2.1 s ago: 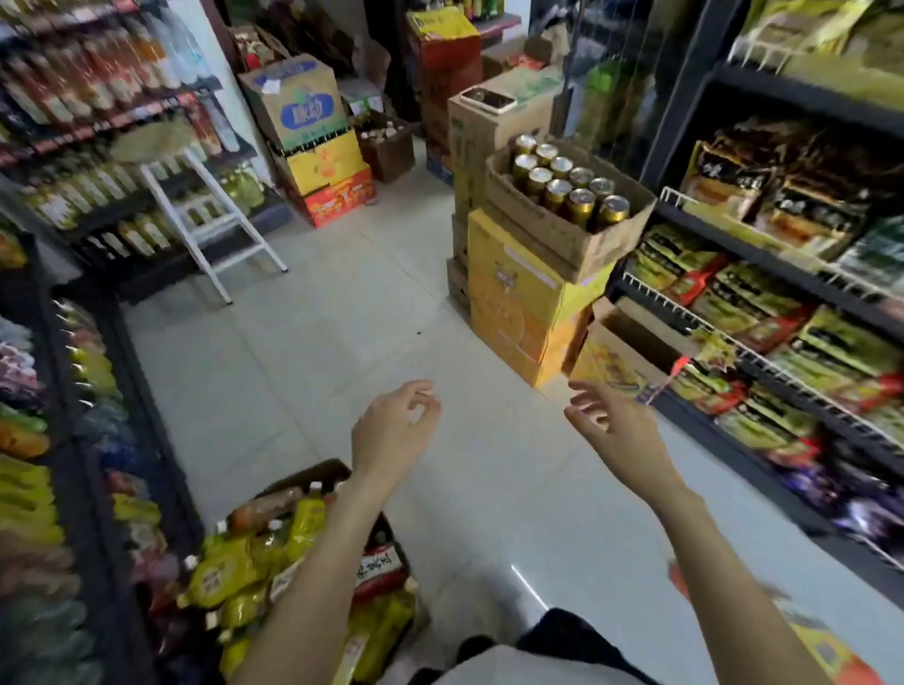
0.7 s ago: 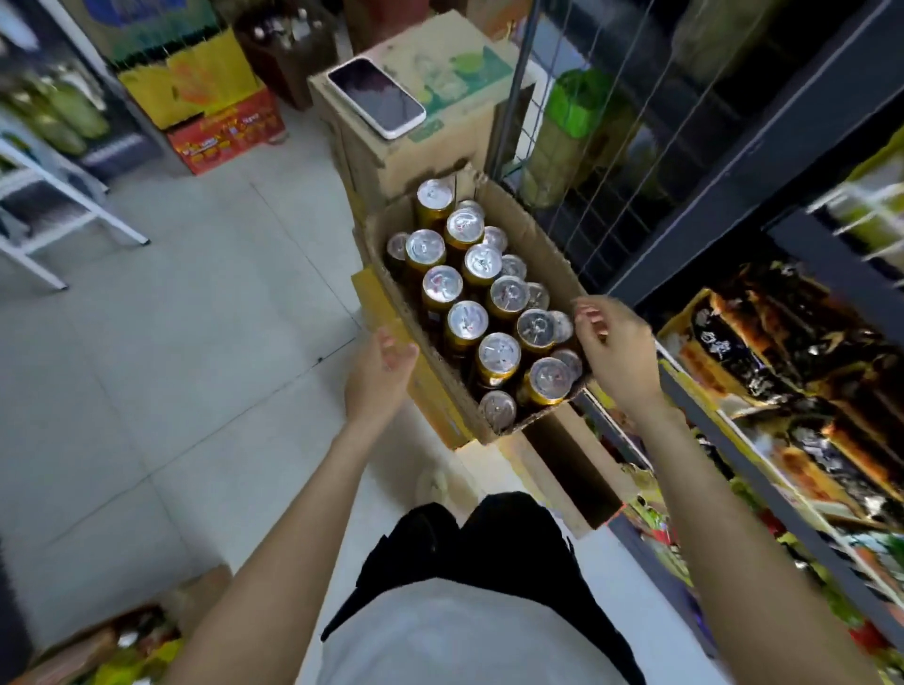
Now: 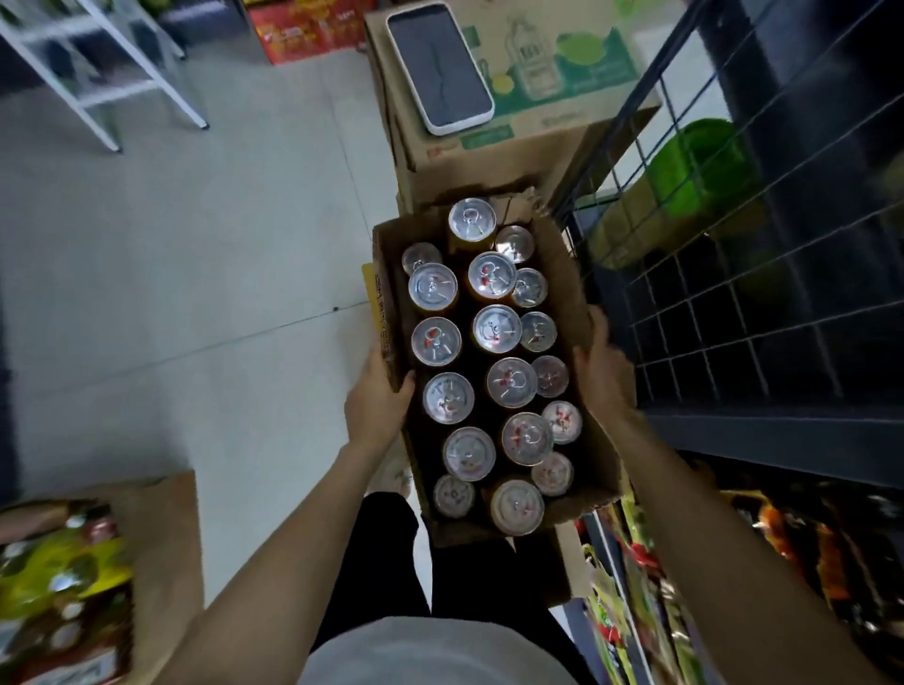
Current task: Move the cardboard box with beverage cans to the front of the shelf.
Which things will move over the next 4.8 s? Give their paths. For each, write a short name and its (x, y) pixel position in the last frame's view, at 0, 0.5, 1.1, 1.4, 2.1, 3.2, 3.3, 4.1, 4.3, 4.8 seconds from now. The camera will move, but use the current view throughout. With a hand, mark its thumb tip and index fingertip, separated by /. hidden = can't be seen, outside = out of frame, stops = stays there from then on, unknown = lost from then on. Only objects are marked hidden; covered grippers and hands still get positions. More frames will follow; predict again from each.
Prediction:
open cardboard box of cans: (492, 370) (487, 368) (408, 424) (287, 413) (8, 171) outside outside outside outside outside
left hand: (417, 368)/(388, 330) (388, 379)/(376, 336) (288, 421)/(278, 369) (136, 420)/(131, 370) outside outside outside outside outside outside
right hand: (577, 348)/(594, 307) (574, 351)/(595, 299) (488, 397)/(497, 338) (354, 381)/(352, 321) (57, 106)/(33, 44) outside outside outside outside outside

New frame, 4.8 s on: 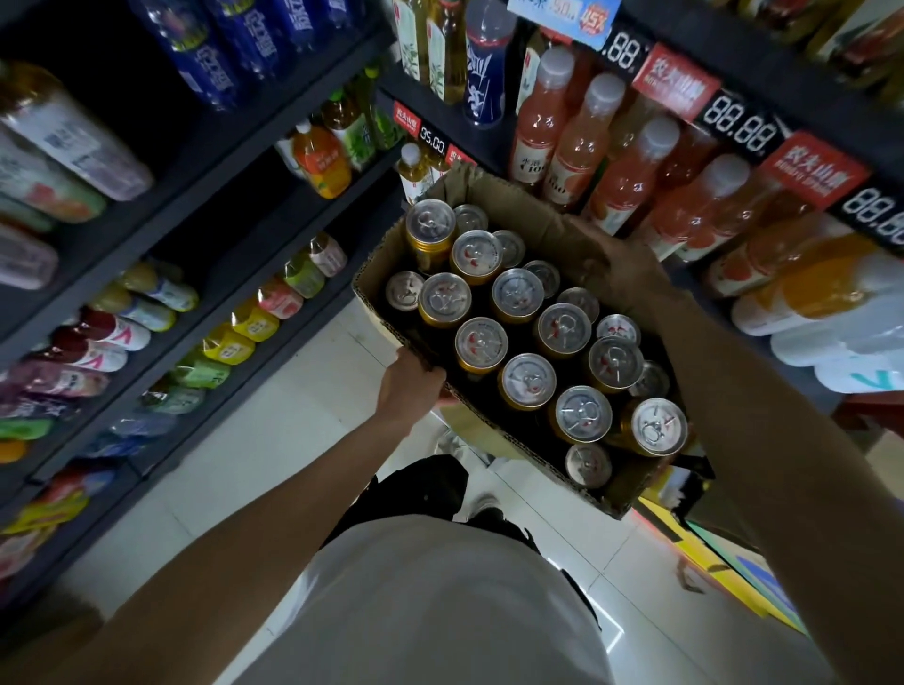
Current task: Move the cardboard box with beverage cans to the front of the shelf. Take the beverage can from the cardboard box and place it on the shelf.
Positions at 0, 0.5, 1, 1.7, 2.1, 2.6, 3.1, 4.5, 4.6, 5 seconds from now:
gold Red Bull can: (429, 230) (429, 230) (429, 230) (422, 220) (408, 90) outside hidden hidden hidden hidden
gold Red Bull can: (476, 257) (476, 257) (476, 257) (481, 254) (542, 202) outside hidden hidden hidden hidden
left hand: (446, 374)/(426, 362) (428, 366)/(415, 388) (389, 265)/(393, 221) (421, 260)/(449, 195) (398, 58)/(443, 73) outside unknown
right hand: (577, 268)/(571, 212) (602, 283)/(597, 251) (548, 334)/(541, 286) (462, 288)/(491, 228) (548, 167)/(572, 167) outside unknown

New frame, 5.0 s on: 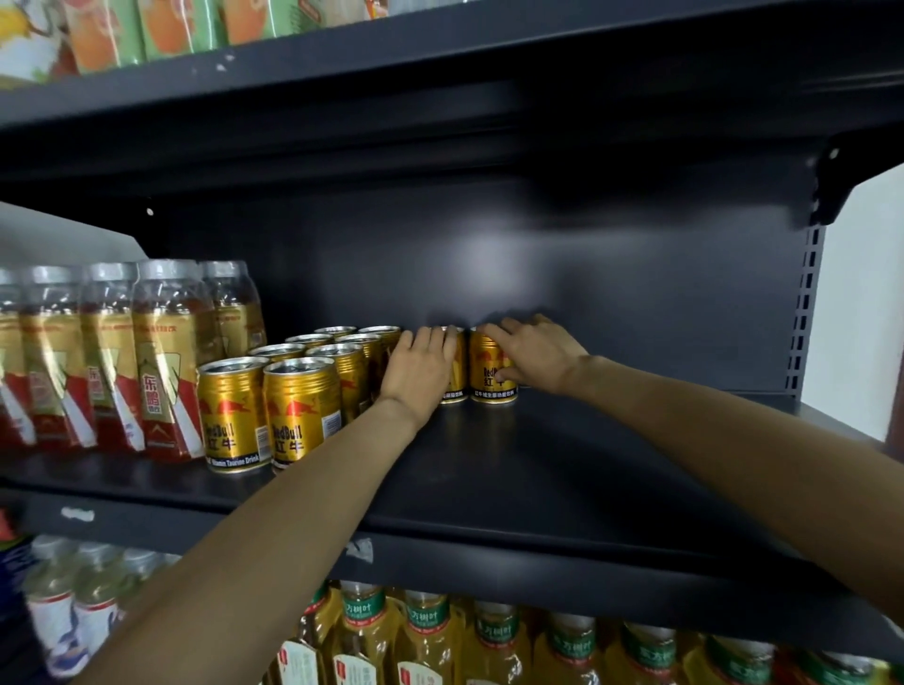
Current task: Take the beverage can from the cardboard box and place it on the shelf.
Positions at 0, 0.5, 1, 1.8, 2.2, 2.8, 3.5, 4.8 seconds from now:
gold Red Bull can: (448, 364) (439, 363) (434, 363) (424, 359) stops
gold Red Bull can: (493, 364) (483, 361) (470, 363) stops
gold Red Bull can: outside outside outside outside outside outside outside (498, 385)
gold Red Bull can: outside outside outside outside outside outside outside (568, 389)
left hand: (439, 365)/(449, 315) (426, 356)/(441, 310) (418, 354)/(432, 313) (388, 473)/(410, 452) outside outside outside (540, 342)/(477, 325)
right hand: (495, 370)/(478, 319) (490, 365)/(490, 326) (475, 359)/(481, 324) (521, 467)/(512, 432) outside outside outside (542, 363)/(587, 327)

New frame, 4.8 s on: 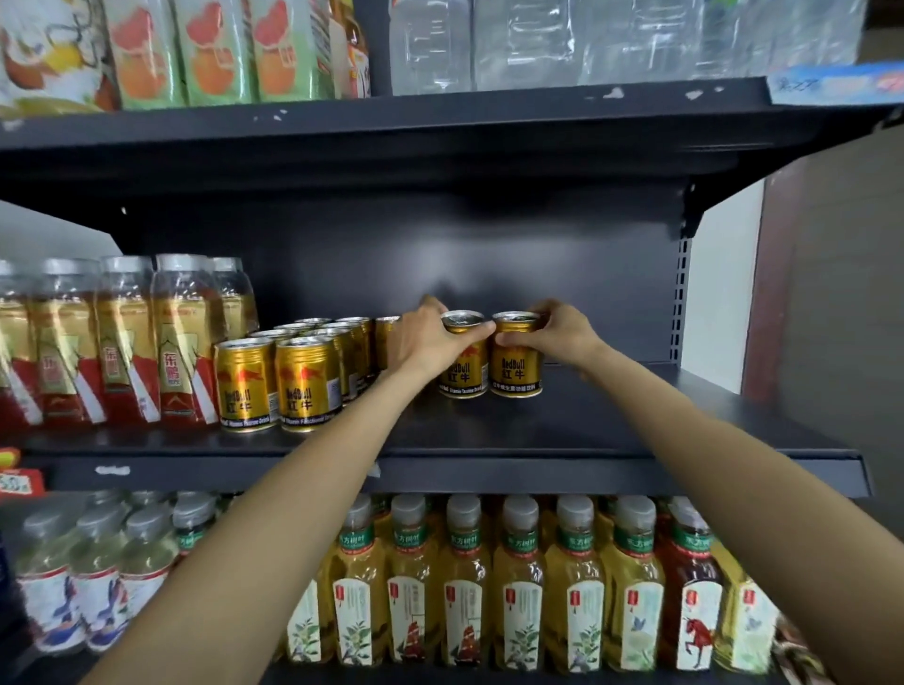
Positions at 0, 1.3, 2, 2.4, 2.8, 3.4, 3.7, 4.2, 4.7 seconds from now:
gold Red Bull can: (463, 354) (497, 344) (482, 345) stops
gold Red Bull can: (516, 354) (538, 341) (522, 342) (520, 344) (523, 340) (523, 350) stops
left hand: (494, 320)/(445, 310) (515, 350)/(507, 304) (491, 352)/(482, 307) (488, 354)/(479, 309) (491, 337)/(486, 296) (455, 530)/(470, 526) outside outside outside
right hand: (496, 336)/(527, 311) (527, 331)/(523, 311) (516, 345)/(510, 311) (511, 345)/(507, 310) (515, 331)/(516, 288) (533, 576)/(520, 557) outside outside outside

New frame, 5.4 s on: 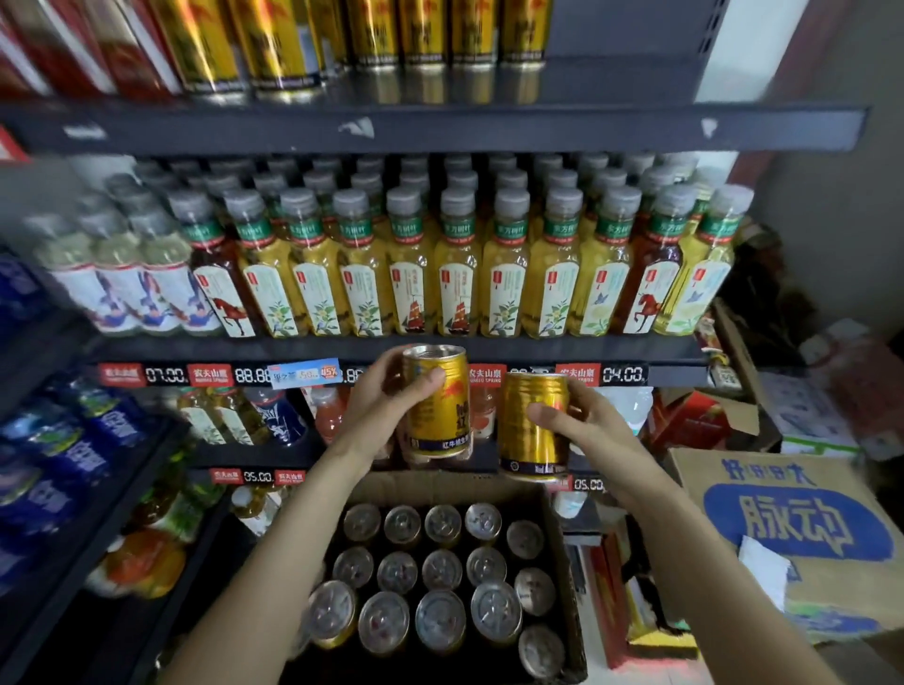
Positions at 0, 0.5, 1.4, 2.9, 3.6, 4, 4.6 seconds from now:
gold Red Bull can: (435, 401) (499, 76) (600, 19) (572, 29) (581, 13) stops
gold Red Bull can: (534, 424) (628, 74) (669, 4) (621, 28) (635, 10) stops
left hand: (446, 376)/(432, 350) outside outside (596, 16)/outside outside (544, 30)/(554, 28) (355, 514)/(359, 497)
right hand: (527, 409)/(530, 382) outside/(604, 18) outside (619, 6)/outside outside (651, 62)/(645, 56) (442, 521)/(436, 496)

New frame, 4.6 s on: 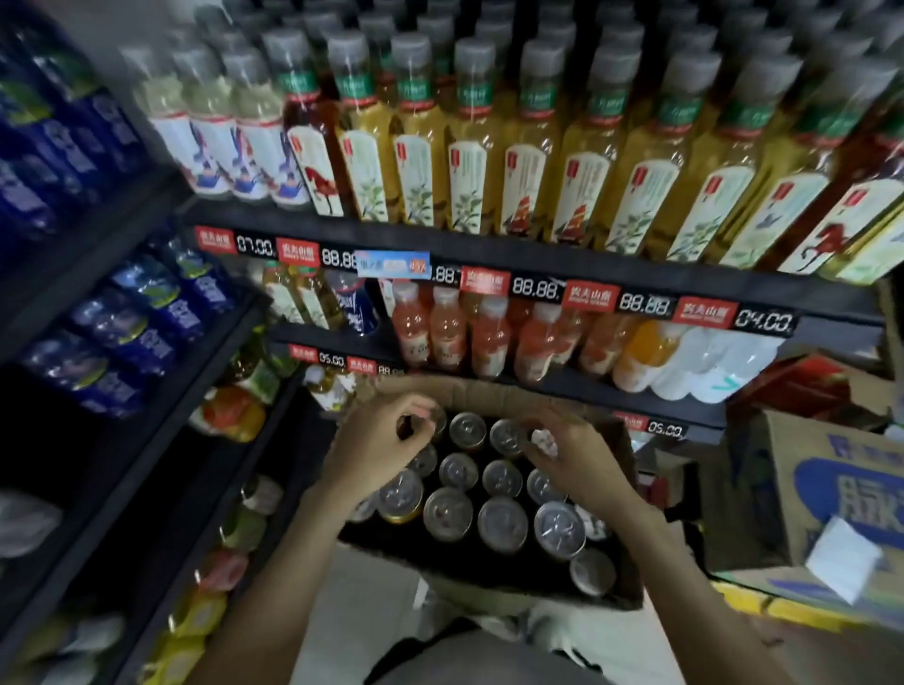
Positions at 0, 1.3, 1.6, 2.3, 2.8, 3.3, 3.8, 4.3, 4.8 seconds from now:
gold Red Bull can: (360, 506) (369, 401) (405, 169) outside outside outside outside outside outside
gold Red Bull can: (400, 497) (477, 403) (571, 207) outside outside outside outside outside outside
left hand: (433, 422)/(439, 406) (383, 378)/(383, 352) (419, 120)/(424, 98) outside outside outside outside outside outside
right hand: (519, 446)/(516, 419) (497, 379)/(510, 361) (592, 140)/(570, 159) outside outside outside outside outside outside

